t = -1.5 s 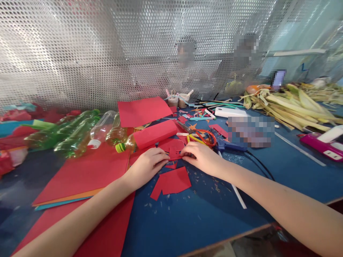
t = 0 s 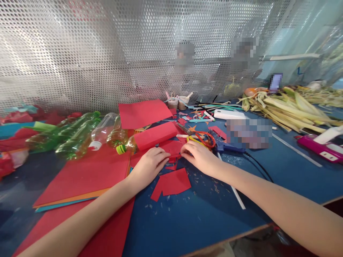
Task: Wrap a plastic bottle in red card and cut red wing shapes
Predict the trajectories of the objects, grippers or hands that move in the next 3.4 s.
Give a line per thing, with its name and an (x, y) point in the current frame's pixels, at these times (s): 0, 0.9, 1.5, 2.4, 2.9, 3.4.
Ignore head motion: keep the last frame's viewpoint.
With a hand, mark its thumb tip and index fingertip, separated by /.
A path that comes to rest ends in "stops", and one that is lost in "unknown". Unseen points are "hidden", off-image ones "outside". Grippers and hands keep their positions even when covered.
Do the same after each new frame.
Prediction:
small red card wing piece: (175, 151) (175, 151) (173, 158) (173, 154) (173, 156) (173, 158)
left hand: (167, 157)/(170, 158) (167, 155)/(172, 154) (170, 154)/(171, 156) (166, 147)/(167, 140) (168, 151)/(162, 150) (167, 150)/(160, 149)
right hand: (183, 154)/(181, 157) (182, 154)/(180, 156) (179, 164)/(180, 171) (180, 158)/(178, 168) (179, 163)/(176, 173) (179, 162)/(177, 173)

